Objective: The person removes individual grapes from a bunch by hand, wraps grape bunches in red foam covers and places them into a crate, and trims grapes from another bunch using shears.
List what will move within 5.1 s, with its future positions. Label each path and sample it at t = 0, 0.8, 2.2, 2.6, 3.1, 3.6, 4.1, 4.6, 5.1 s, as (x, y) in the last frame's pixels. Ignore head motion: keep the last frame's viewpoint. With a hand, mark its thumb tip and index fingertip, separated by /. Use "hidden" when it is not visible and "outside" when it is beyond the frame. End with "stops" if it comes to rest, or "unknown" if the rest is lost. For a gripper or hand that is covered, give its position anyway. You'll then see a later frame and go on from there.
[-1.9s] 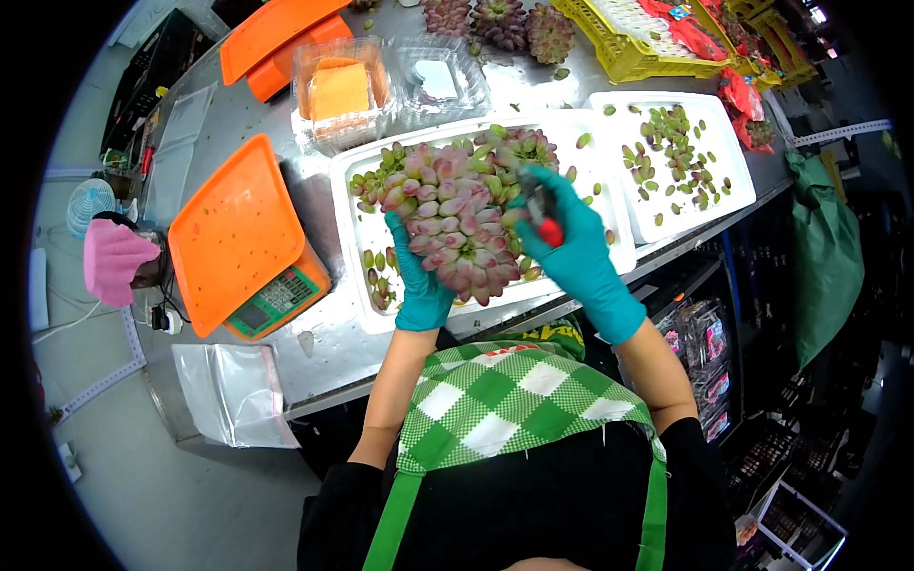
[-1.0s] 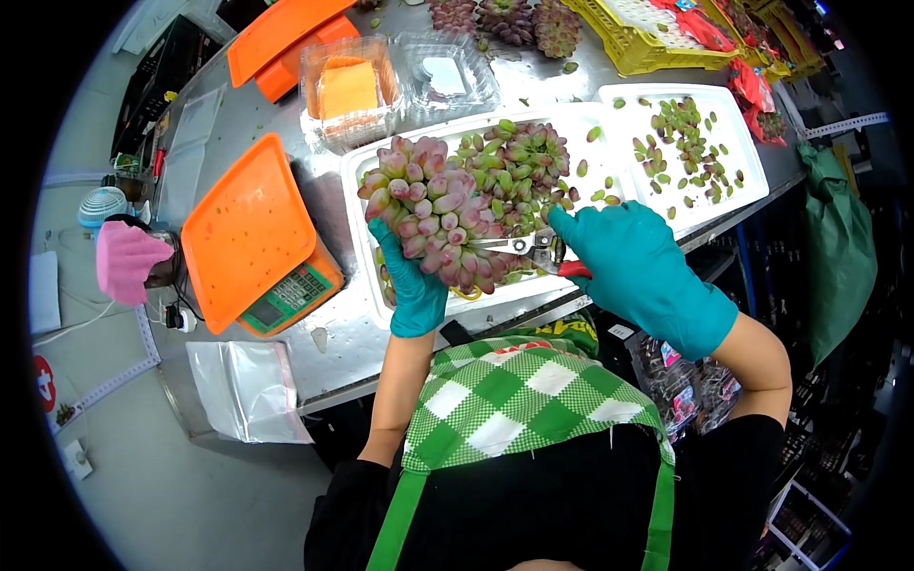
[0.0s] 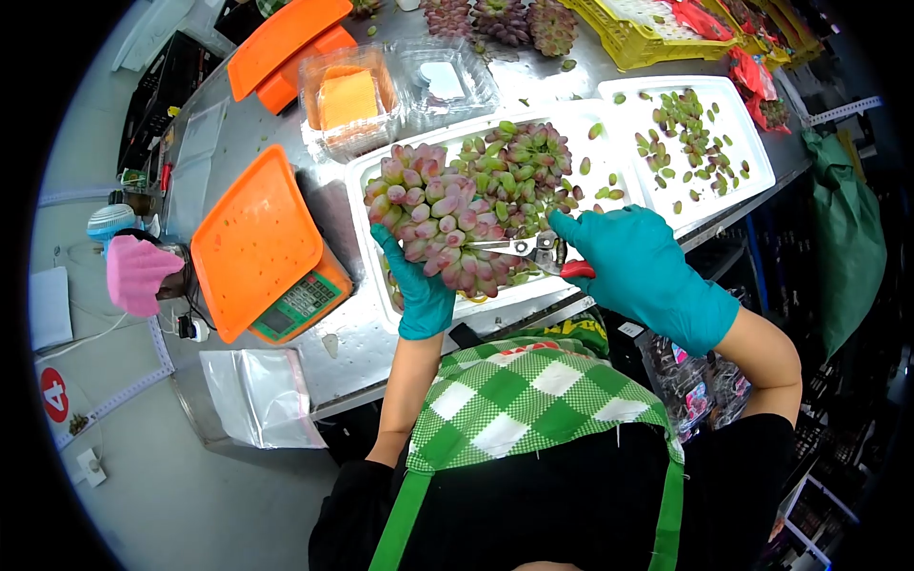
red-handled pruning shears: (550, 253) (539, 250) (595, 221) stops
yellow-handled scissors: hidden hidden hidden hidden hidden (469, 275) (524, 246) (501, 271) (485, 270)
left hand: (373, 228)/(410, 184) (378, 227)/(415, 185) (361, 228)/(424, 167) unknown
right hand: (579, 266)/(581, 240) (579, 250)/(564, 228) (498, 230)/(502, 169) (464, 260)/(471, 211) (482, 230)/(492, 202) (484, 277)/(480, 240) (518, 263)/(511, 225) (538, 259)/(479, 225) (511, 254)/(485, 230)

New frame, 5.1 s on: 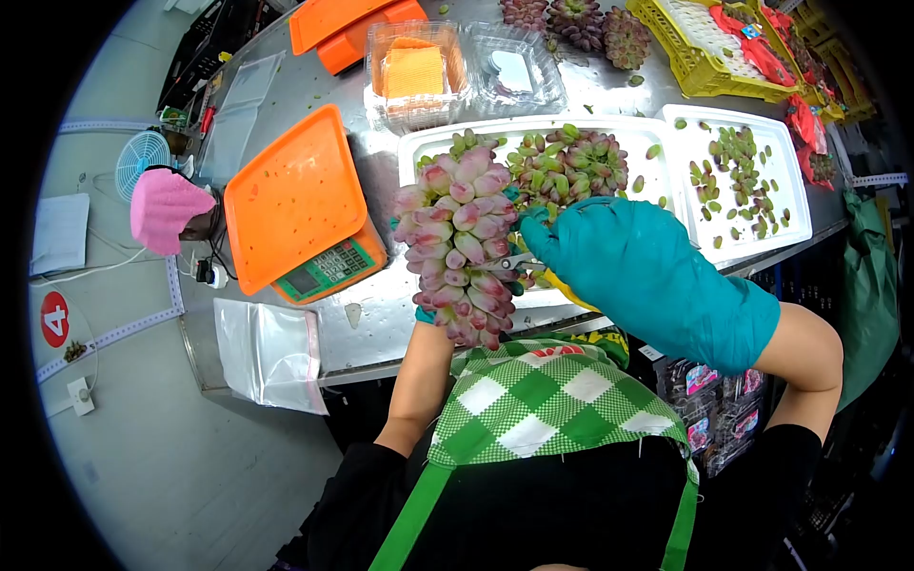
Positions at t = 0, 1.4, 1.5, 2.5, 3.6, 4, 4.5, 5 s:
yellow-handled scissors: (540, 271) (530, 251) (531, 251) (545, 255) (563, 267) (572, 269) (554, 263) (544, 255)
right hand: (575, 261)/(555, 233) (579, 266)/(571, 248) (570, 260)/(562, 245) (583, 259)/(578, 244) (593, 274)/(598, 256) (591, 288)/(612, 268) (594, 257)/(599, 249) (577, 262)/(571, 246)

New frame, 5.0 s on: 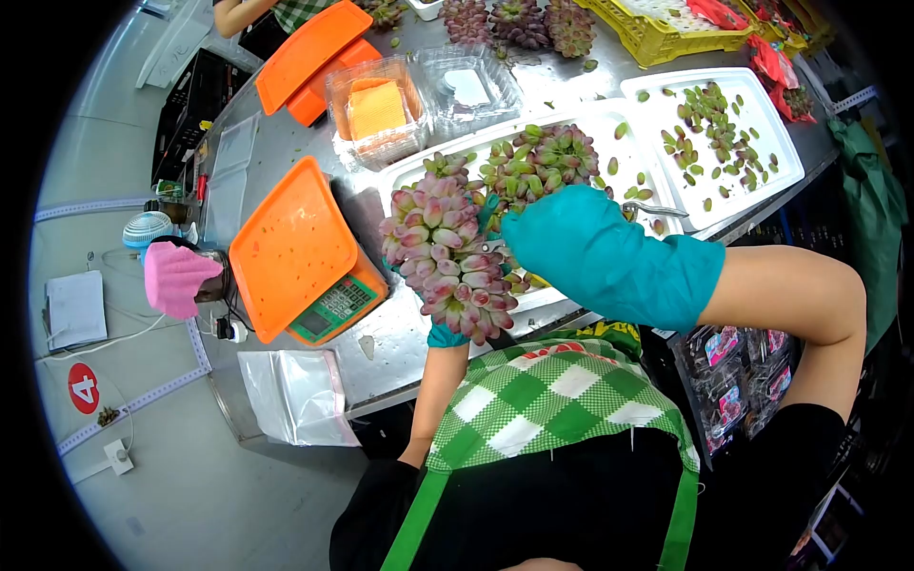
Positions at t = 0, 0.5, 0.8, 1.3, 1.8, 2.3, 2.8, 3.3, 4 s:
large pink-green succulent cluster: hidden hidden hidden hidden hidden (480, 263) (481, 264) (466, 247) (479, 245)
yellow-handled scissors: (506, 254) (586, 243) (585, 242) (538, 220) hidden hidden hidden (588, 200) (547, 242)
right hand: (540, 254)/(529, 240) (605, 247)/(594, 221) (610, 254)/(577, 213) (559, 194)/(537, 179) (551, 208)/(546, 194) (566, 219)/(563, 212) (559, 218)/(551, 205) (618, 203)/(593, 176) (576, 245)/(555, 197)

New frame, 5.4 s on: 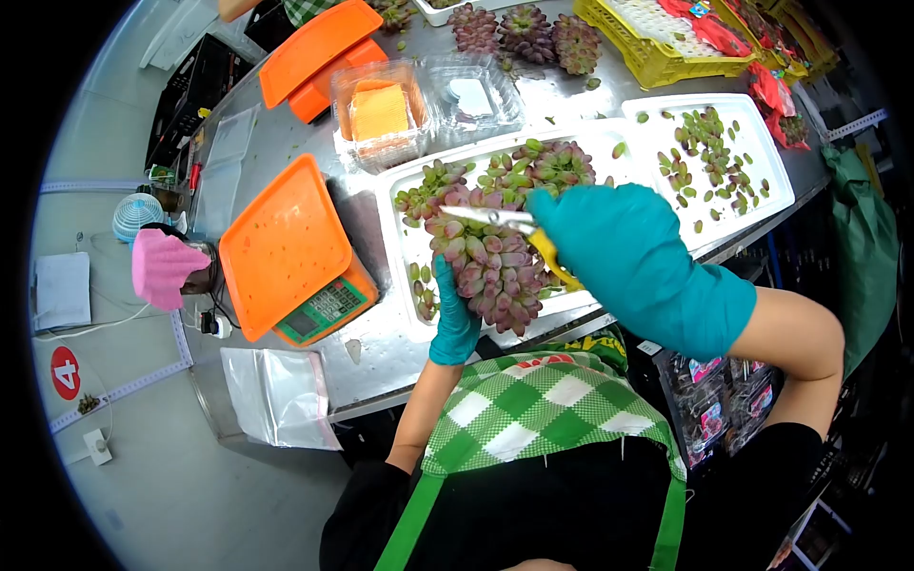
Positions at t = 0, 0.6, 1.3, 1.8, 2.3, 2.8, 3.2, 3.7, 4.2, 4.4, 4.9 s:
large pink-green succulent cluster: (488, 258) (502, 272) (497, 256) (499, 255) (511, 255) (509, 258) (497, 258) (517, 235) hidden hidden hidden
yellow-handled scissors: (531, 233) (484, 230) (554, 256) (521, 236) (520, 226) (523, 225) (561, 229) (573, 231) (534, 224) (557, 252) (548, 273)
left hand: (438, 259)/(466, 234) (460, 264)/(489, 249) (457, 262)/(474, 242) (461, 261)/(473, 238) (478, 263)/(481, 234) (457, 258)/(495, 241) (445, 266)/(491, 240) (492, 221)/(485, 198) unknown
right hand: (551, 242)/(543, 215) (493, 247)/(491, 212) (580, 274)/(553, 223) (583, 234)/(550, 199) (584, 233)/(562, 199) (578, 223)/(570, 208) (564, 252)/(559, 203) (564, 226)/(544, 217) (514, 237)/(517, 207) (566, 267)/(552, 222) (587, 266)/(576, 240)

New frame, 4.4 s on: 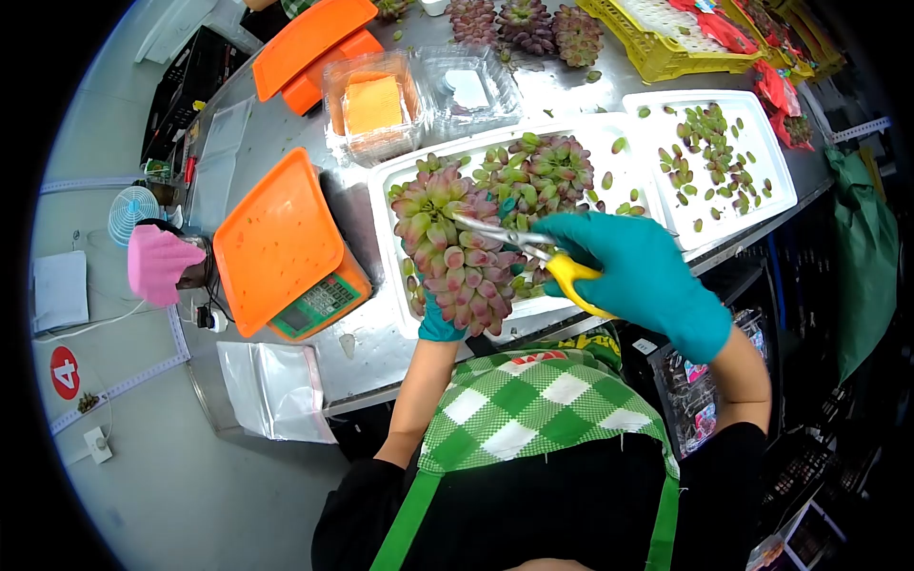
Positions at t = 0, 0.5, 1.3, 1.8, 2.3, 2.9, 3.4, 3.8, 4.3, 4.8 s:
yellow-handled scissors: (550, 257) (539, 279) (519, 261) (546, 272) (543, 286) (548, 276) (539, 280) (537, 277) stops
right hand: (558, 273)/(545, 226) (580, 273)/(569, 246) (574, 272)/(543, 234) (558, 297)/(558, 258) (546, 324)/(557, 285) (543, 303)/(549, 279) (537, 291)/(544, 276) (529, 301)/(546, 275) (538, 289)/(550, 260) (528, 303)/(540, 265)

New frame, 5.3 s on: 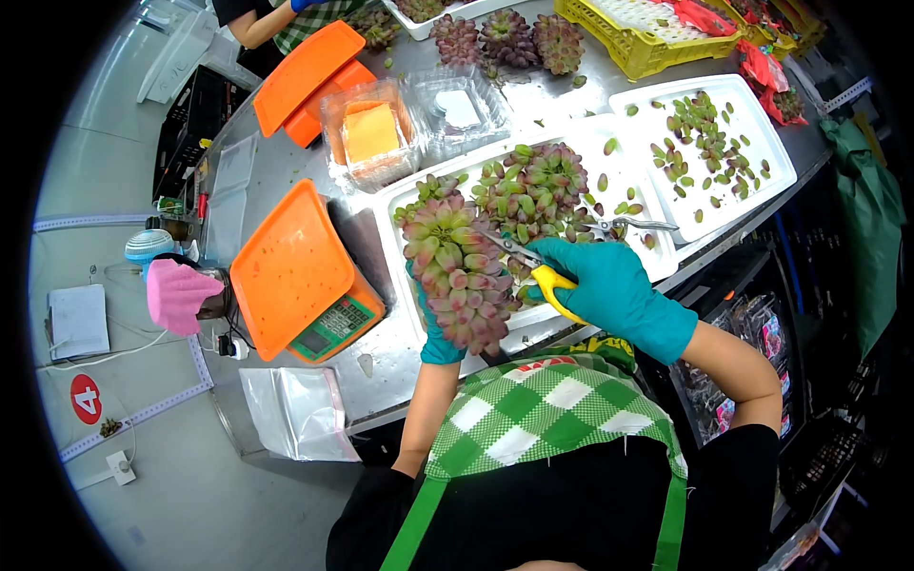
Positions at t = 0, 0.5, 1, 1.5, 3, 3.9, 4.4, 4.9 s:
large pink-green succulent cluster: (458, 271) (466, 270) (474, 271) (474, 272) (472, 252) (478, 253) (475, 255) (476, 260)
yellow-handled scissors: (540, 271) (540, 277) (555, 276) (550, 279) (578, 249) (552, 270) (523, 264) (525, 265)
left hand: (417, 259)/(459, 230) (418, 256)/(460, 237) (425, 257)/(466, 241) (428, 260)/(468, 244) (429, 246)/(462, 231) (444, 249)/(464, 233) (438, 261)/(455, 242) (435, 265)/(454, 244)
right hand: (543, 290)/(538, 251) (545, 288)/(540, 257) (557, 288)/(554, 256) (563, 300)/(559, 249) (561, 259)/(553, 237) (566, 289)/(565, 255) (567, 263)/(567, 255) (549, 270)/(551, 260)

